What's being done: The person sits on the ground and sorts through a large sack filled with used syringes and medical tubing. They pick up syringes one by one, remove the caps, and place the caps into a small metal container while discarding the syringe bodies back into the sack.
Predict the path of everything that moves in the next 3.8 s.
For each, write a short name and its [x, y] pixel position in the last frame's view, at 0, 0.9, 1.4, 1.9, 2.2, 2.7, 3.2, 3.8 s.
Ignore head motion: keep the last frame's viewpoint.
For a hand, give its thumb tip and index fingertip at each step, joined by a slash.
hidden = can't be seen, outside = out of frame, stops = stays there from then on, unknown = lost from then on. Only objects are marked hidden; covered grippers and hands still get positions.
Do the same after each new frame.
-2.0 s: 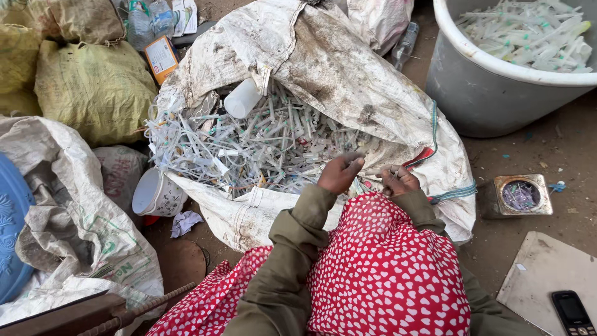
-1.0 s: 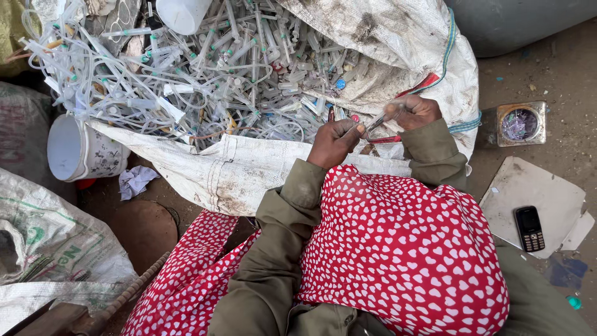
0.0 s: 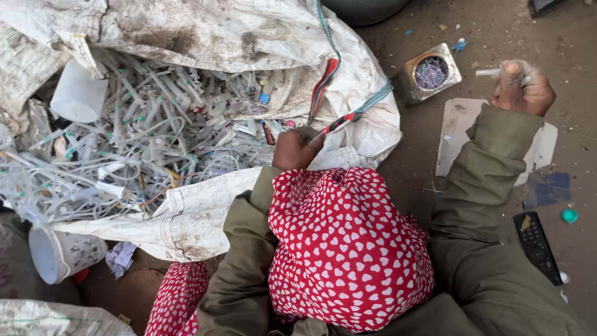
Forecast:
clear plastic syringe: [494, 73] [275, 147] [270, 105] [258, 95] hidden hidden hidden hidden
left hand: [327, 135]/[320, 140] [258, 148]/[271, 152] [251, 149]/[259, 145] [252, 154]/[257, 163] [215, 159]/[221, 160] [189, 164]/[198, 173] [194, 159]/[204, 156] [228, 154]/[235, 149]
right hand: [507, 71]/[500, 73] [274, 139]/[273, 141] [268, 87]/[257, 78] [262, 81]/[258, 71] [328, 7]/outside [239, 116]/[232, 110] [233, 128]/[243, 115] [244, 144]/[242, 145]

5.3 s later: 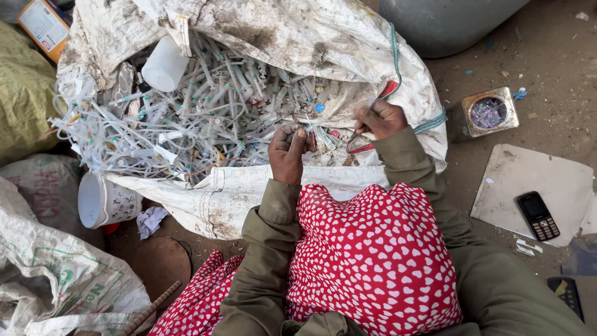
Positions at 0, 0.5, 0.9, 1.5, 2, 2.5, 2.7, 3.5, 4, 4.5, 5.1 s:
clear plastic syringe: [368, 110] [402, 123] outside [395, 133] [451, 13] hidden hidden hidden hidden hidden hidden
clear plastic syringe: hidden hidden hidden hidden hidden [311, 147] [314, 144] [376, 71] hidden hidden hidden
left hand: [302, 136]/[303, 134] [357, 134]/[357, 132] [497, 118]/[489, 110] [375, 144]/[378, 137] [320, 140]/[329, 138] [314, 142]/[313, 139] [315, 144]/[313, 145] [243, 140]/[244, 136] [267, 138]/[271, 131] [289, 135]/[295, 131] [303, 143]/[304, 130]
right hand: [361, 111]/[355, 114] [421, 111]/[409, 119] [596, 171]/[589, 168] [394, 138]/[388, 135] [431, 28]/[411, 30] [323, 148]/[320, 155] [326, 143]/[321, 151] [361, 63]/[366, 58] [326, 118]/[322, 109] [410, 53]/[424, 41] [395, 128]/[397, 120]

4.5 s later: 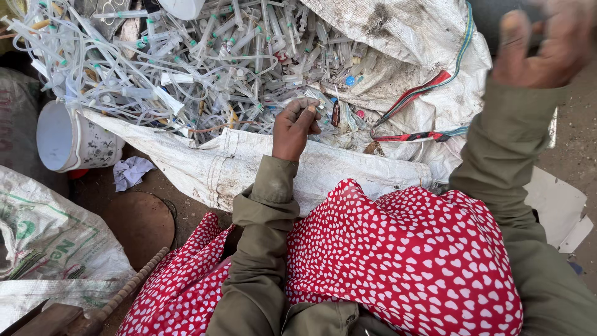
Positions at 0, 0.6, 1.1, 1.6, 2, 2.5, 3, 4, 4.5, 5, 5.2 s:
small handful of syringes: hidden hidden hidden hidden hidden [318, 110] [301, 109] [313, 110] [292, 110] [333, 125] [320, 115]
clear plastic syringe: hidden hidden hidden hidden hidden hidden hidden [333, 118] [516, 129] hidden hidden
left hand: [312, 107]/[318, 104] [332, 120]/[334, 104] [293, 102]/[297, 97] [288, 102]/[292, 99] [295, 104]/[299, 100] [308, 103]/[319, 101] [297, 107]/[300, 97] [315, 113]/[319, 103] [287, 103]/[291, 92] [317, 115]/[339, 109] [296, 106]/[325, 97]
right hand: [487, 41]/[504, 30] [430, 122]/[436, 114] [516, 100]/[517, 103] [358, 81]/[350, 70] [358, 86]/[360, 76] [335, 96]/[342, 88] [351, 80]/[339, 73] [333, 119]/[330, 116] [506, 131]/[511, 127] [404, 129]/[405, 122] [345, 125]/[345, 118]

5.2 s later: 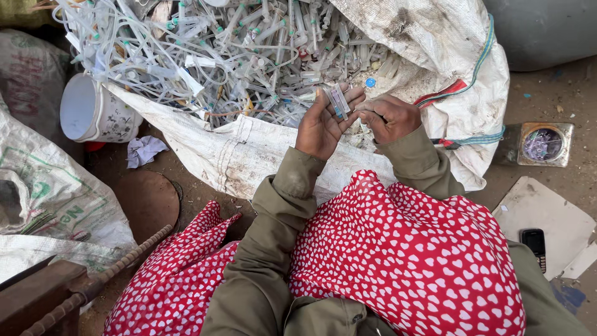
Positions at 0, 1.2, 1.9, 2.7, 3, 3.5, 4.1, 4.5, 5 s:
small handful of syringes: [338, 102] [367, 131] [339, 109] [343, 113] [324, 91] [346, 107] [284, 86] [322, 91] hidden
clear plastic syringe: hidden hidden hidden hidden [368, 135] [364, 117] [541, 151] hidden hidden
left hand: [315, 89]/[344, 85] [369, 131]/[370, 136] [333, 101]/[342, 99] [342, 108]/[349, 101] [323, 89]/[332, 85] [358, 102]/[363, 106] [258, 68]/[273, 74] [328, 84]/[335, 87] [364, 103]/[370, 103]
right hand: [361, 111]/[361, 105] [426, 82]/[422, 83] [442, 117]/[450, 116] [359, 129]/[360, 130] [369, 134]/[358, 142] [374, 123]/[364, 129] [528, 145]/[532, 151] [493, 122]/[501, 120] [366, 113]/[360, 103]

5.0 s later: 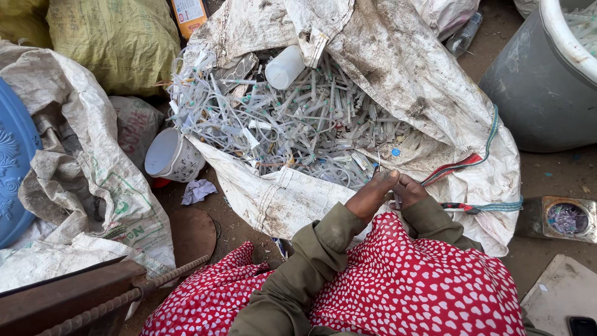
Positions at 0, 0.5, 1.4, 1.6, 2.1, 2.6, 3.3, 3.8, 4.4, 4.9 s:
large white woven sack: [345, 121] [345, 121] [345, 121] [345, 121] [345, 121] [331, 130] [329, 139] stops
large bunch of syringes: hidden hidden hidden hidden hidden hidden hidden hidden [359, 163] [374, 171]
left hand: [392, 171]/[398, 173] [340, 146]/[345, 138] [321, 143]/[327, 136] [317, 141]/[324, 133] [317, 145]/[323, 139] [319, 145]/[326, 140] [318, 146]/[324, 143] [341, 157]/[345, 154] [364, 166]/[373, 168] [382, 180]/[389, 181]

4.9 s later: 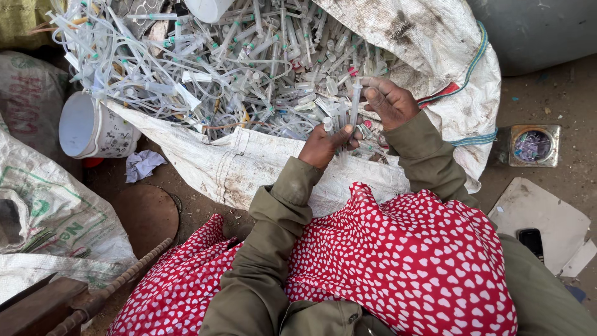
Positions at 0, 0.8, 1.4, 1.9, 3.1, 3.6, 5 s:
large bunch of syringes: [340, 118] [330, 116] [346, 125] [324, 107] [308, 107] [307, 106] [299, 104]
left hand: [349, 127]/[357, 127] [344, 127]/[351, 117] [364, 129]/[366, 118] [343, 114]/[345, 106] [325, 110]/[325, 100] [324, 110]/[324, 102] [310, 104]/[315, 91]
right hand: [369, 95]/[361, 84] [351, 144]/[348, 142] [365, 151]/[375, 147] [558, 157]/[565, 154] [549, 162]/[560, 152] [539, 167]/[538, 159] [478, 136]/[478, 131]

